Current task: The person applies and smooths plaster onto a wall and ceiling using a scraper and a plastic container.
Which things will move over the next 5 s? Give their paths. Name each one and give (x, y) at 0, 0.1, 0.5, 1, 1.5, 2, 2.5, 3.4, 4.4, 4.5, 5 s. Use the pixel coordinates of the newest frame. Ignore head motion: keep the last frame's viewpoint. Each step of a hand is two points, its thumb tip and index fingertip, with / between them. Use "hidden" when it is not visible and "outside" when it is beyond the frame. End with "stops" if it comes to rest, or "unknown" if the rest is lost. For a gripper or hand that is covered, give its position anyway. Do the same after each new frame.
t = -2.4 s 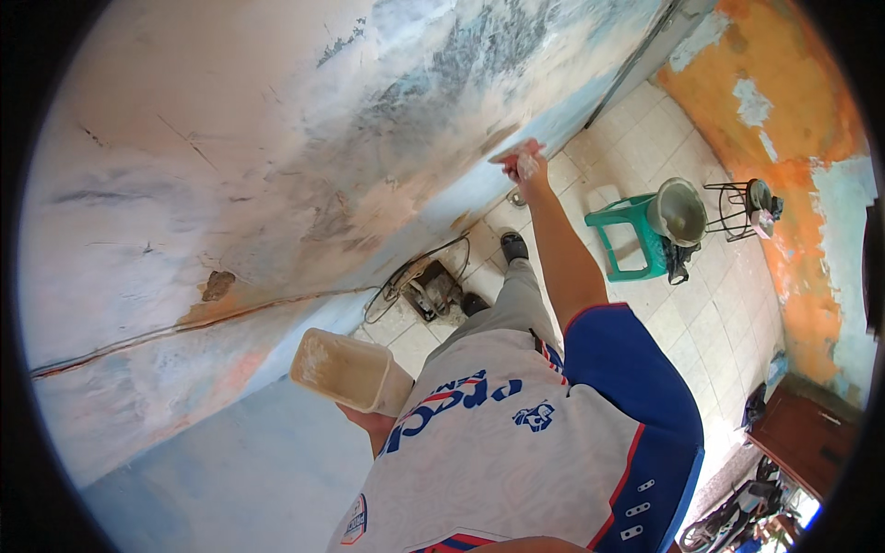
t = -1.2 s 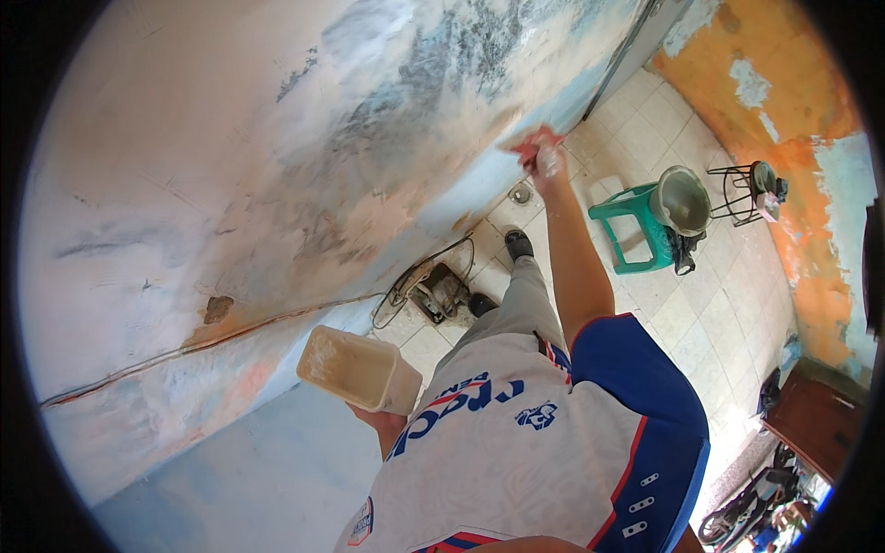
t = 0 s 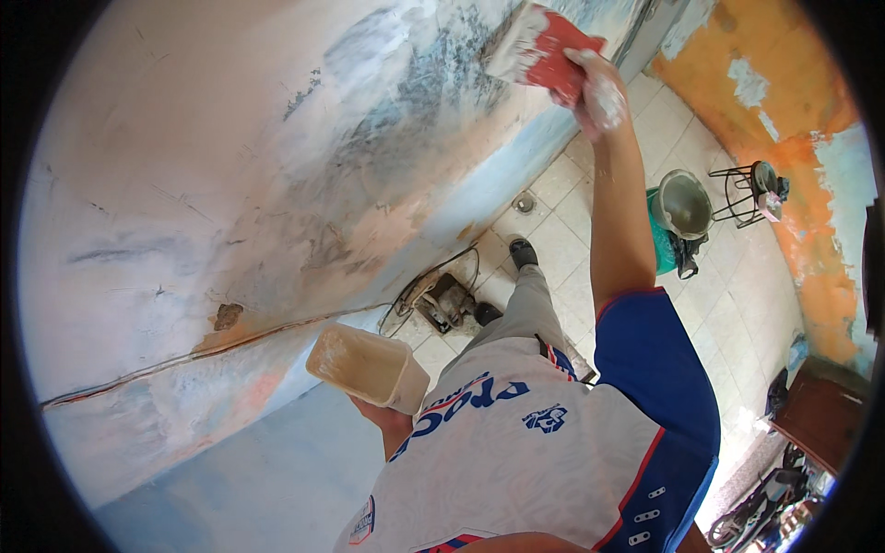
red plastic scraper: (542, 50) (561, 86) (503, 111) (516, 162) (543, 116) (517, 42) (490, 115) (472, 85) (507, 76) (512, 134) (511, 48)
right hand: (568, 57)/(552, 61) (580, 89)/(565, 83) (509, 101)/(502, 119) (522, 150)/(517, 157) (558, 114)/(546, 116) (549, 53)/(539, 63) (495, 104)/(490, 121) (481, 67)/(469, 85) (545, 87)/(526, 78) (534, 131)/(519, 133) (543, 58)/(522, 60)

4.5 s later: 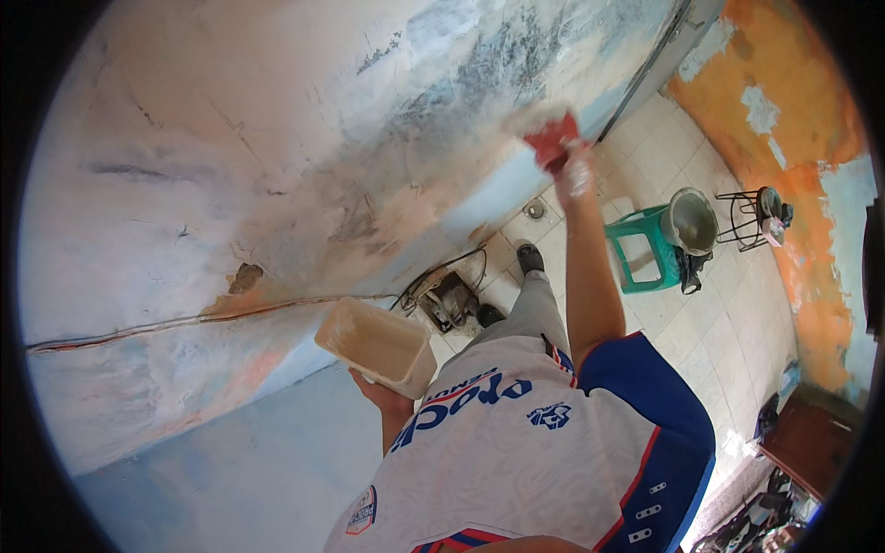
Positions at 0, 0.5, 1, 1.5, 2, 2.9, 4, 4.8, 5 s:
red plastic scraper: (546, 133) (562, 51) (518, 141) (555, 147) (547, 61) (592, 40) (528, 180) (532, 181) (519, 129)
translucent plastic plaster container: (375, 346) (380, 346) (390, 347) (392, 343) (390, 353) (381, 328) (380, 338) (390, 334) (390, 340)
right hand: (567, 132)/(553, 133) (590, 64)/(570, 63) (526, 127)/(516, 138) (574, 133)/(559, 138) (573, 43)/(553, 56) (615, 19)/(586, 8) (544, 158)/(528, 172) (554, 155)/(533, 178) (537, 109)/(520, 132)

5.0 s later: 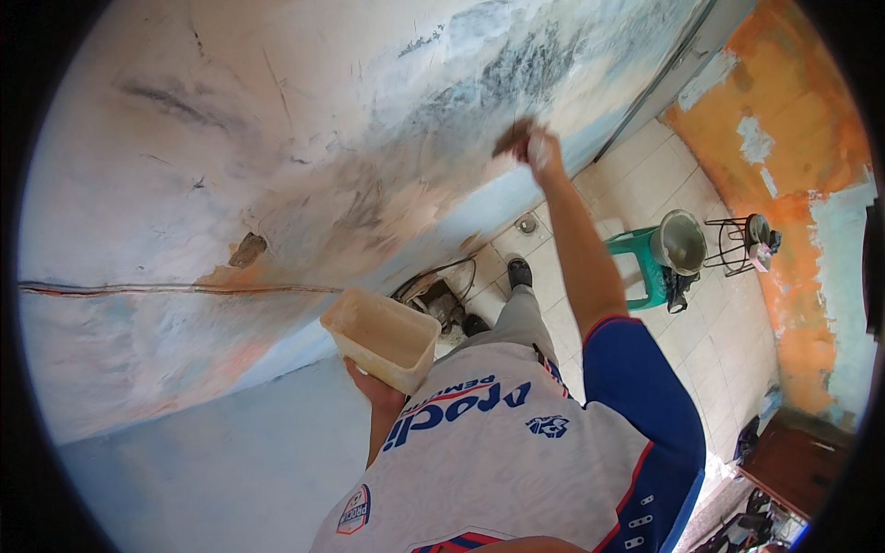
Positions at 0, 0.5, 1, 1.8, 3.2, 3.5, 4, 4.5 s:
red plastic scraper: (519, 140) (561, 133) (568, 55) (568, 32) (500, 149) (525, 90) (574, 114) (531, 193)
translucent plastic plaster container: (380, 339) (386, 320) (378, 332) (377, 327) (374, 323) (382, 319) (381, 329) (385, 309)
left hand: (347, 353)/(366, 326) (352, 342)/(372, 315) (345, 348)/(362, 321) (347, 341)/(365, 315) (341, 338)/(359, 309) (346, 339)/(365, 310) (345, 345)/(363, 318) (333, 335)/(354, 297)
right hand: (536, 122)/(519, 143) (578, 124)/(564, 128) (601, 46)/(587, 57) (595, 19)/(584, 28) (503, 156)/(505, 152) (510, 118)/(513, 122) (578, 118)/(577, 120) (565, 188)/(574, 168)

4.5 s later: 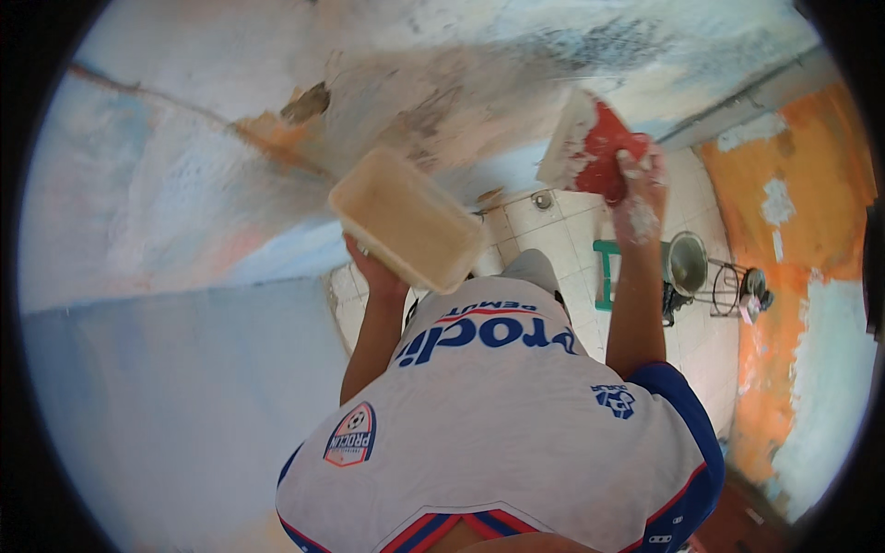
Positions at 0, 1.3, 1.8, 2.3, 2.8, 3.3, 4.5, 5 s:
red plastic scraper: (589, 147) (707, 275) (749, 249) (731, 249) (731, 268) (707, 213) (556, 90) (553, 69)
translucent plastic plaster container: (405, 221) hidden hidden hidden hidden (601, 221) (412, 234) (419, 217)
right hand: (622, 152)/(631, 140) (712, 276)/(716, 271) (750, 265)/(761, 263) (735, 267)/(739, 266) (739, 280)/(743, 269) (735, 217)/(727, 198) (562, 113)/(570, 89) (559, 101)/(572, 79)

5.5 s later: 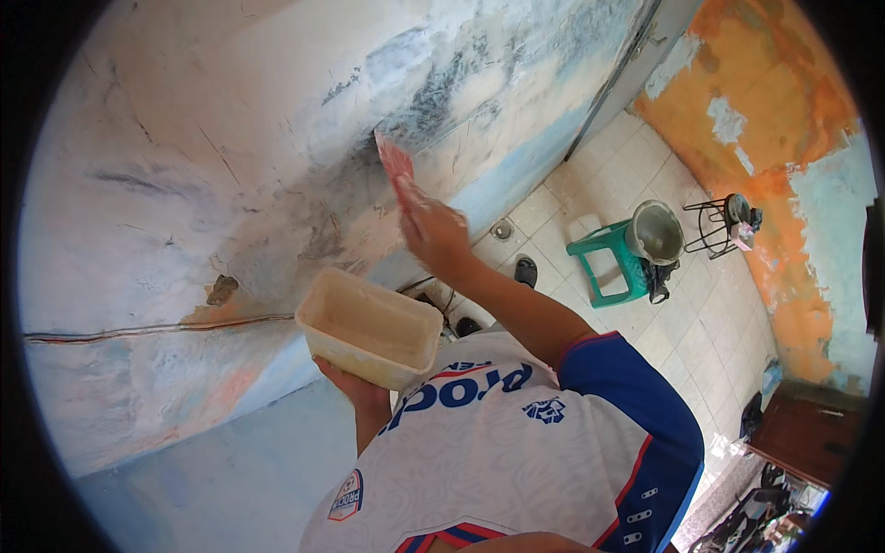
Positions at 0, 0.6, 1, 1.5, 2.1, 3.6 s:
red plastic scraper: (394, 163) (449, 142) (423, 116) (445, 119) (441, 125) (497, 120)
right hand: (416, 188)/(424, 154) (460, 167)/(459, 143) (406, 161)/(415, 127) (437, 166)/(443, 142) (428, 156)/(438, 129) (494, 154)/(503, 127)

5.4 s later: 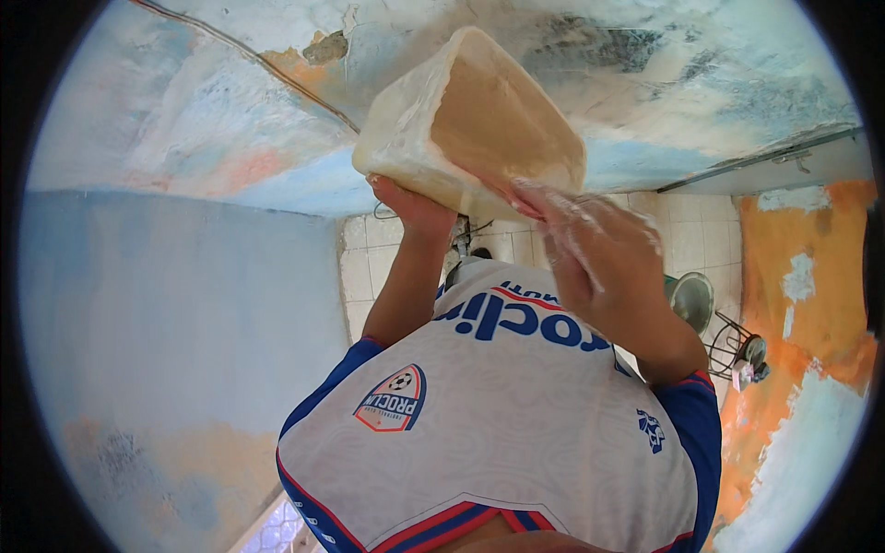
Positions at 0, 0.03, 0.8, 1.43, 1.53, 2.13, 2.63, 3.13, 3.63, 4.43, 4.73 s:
red plastic scraper: (498, 184) (503, 189) (656, 348) (671, 320) (668, 308) (655, 238) (671, 139) (499, 91) (509, 88) (536, 71) (619, 61)
translucent plastic plaster container: (467, 127) (467, 127) (563, 287) (588, 267) (584, 264) (556, 251) (468, 226) (381, 201) (369, 205) (371, 217) (378, 220)
left hand: (357, 181)/(395, 115) (359, 186)/(394, 116) (488, 319)/(492, 205) (517, 290)/(537, 226) (519, 276)/(541, 226) (498, 242)/(531, 221) (400, 224)/(432, 201) (323, 202)/(357, 179) (314, 203)/(346, 184) (316, 216)/(347, 196) (322, 217)/(354, 199)
right hand: (549, 223)/(534, 196) (557, 232)/(544, 203) (694, 346)/(691, 330) (706, 303)/(689, 279) (701, 292)/(684, 268) (688, 232)/(669, 212) (670, 145)/(678, 150) (497, 113)/(504, 119) (498, 97)/(506, 110) (522, 84)/(530, 99) (591, 71)/(596, 85)

